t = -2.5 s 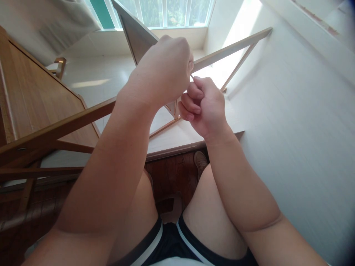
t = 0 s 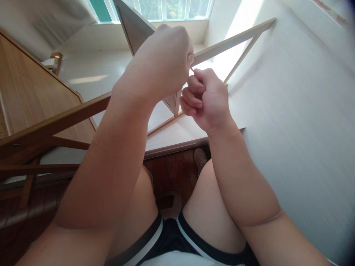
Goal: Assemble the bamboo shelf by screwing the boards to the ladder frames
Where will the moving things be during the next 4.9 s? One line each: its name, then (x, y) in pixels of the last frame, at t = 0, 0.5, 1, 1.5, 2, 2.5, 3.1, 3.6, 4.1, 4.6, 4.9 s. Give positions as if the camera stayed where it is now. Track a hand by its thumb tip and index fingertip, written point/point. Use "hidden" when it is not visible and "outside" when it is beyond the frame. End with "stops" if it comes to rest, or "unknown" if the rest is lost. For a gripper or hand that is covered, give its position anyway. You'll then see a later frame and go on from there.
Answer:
left hand: (183, 63)/(179, 72) (182, 65)/(178, 72) (183, 63)/(179, 76) (178, 64)/(178, 76) (179, 65)/(178, 77) (183, 64)/(179, 69) (183, 63)/(178, 72) (181, 62)/(178, 76) (183, 60)/(178, 73) (183, 59)/(180, 75) (187, 58)/(184, 79)
right hand: (194, 62)/(207, 91) (189, 69)/(197, 95) (192, 70)/(206, 88) (194, 67)/(205, 92) (192, 67)/(204, 92) (193, 71)/(202, 93) (191, 70)/(200, 93) (195, 62)/(203, 91) (198, 62)/(204, 94) (192, 71)/(209, 91) (188, 76)/(202, 90)

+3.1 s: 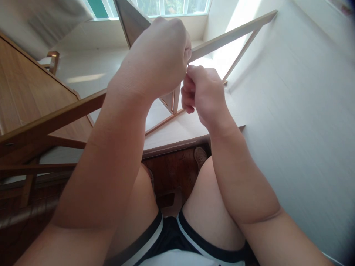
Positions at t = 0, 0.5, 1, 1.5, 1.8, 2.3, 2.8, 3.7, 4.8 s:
left hand: (181, 59)/(176, 68) (178, 58)/(176, 72) (181, 56)/(176, 70) (181, 54)/(179, 72) (185, 54)/(182, 75) (185, 63)/(182, 76) (184, 60)/(178, 68) (186, 61)/(177, 68) (184, 56)/(179, 70)
right hand: (189, 66)/(198, 89) (193, 57)/(202, 88) (196, 57)/(203, 91) (190, 66)/(208, 87) (186, 72)/(201, 87) (185, 66)/(198, 87) (186, 67)/(196, 90) (185, 71)/(206, 86) (180, 70)/(200, 91)

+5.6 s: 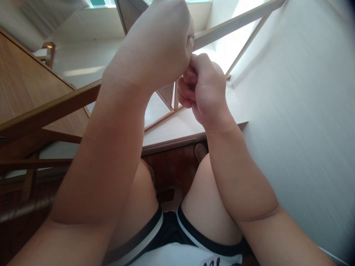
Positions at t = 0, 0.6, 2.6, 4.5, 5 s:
right hand: (186, 56)/(202, 80) (188, 53)/(202, 78) (187, 55)/(204, 75) (185, 51)/(205, 77) (188, 54)/(204, 73)

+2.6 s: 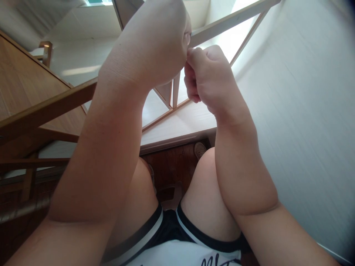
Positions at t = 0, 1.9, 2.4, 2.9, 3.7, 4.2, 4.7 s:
small metal hex key: (188, 48) (188, 50) (188, 47) (189, 50) (195, 64) (219, 59) (187, 46)
left hand: (178, 42)/(176, 59) (183, 39)/(177, 60) (184, 40)/(175, 60) (188, 49)/(178, 58) (184, 43)/(178, 63) (184, 43)/(180, 63) (175, 53)/(181, 64)
right hand: (184, 53)/(202, 73) (182, 48)/(203, 74) (185, 51)/(201, 70) (188, 48)/(203, 72) (198, 63)/(210, 87) (219, 62)/(225, 89) (189, 49)/(200, 76)

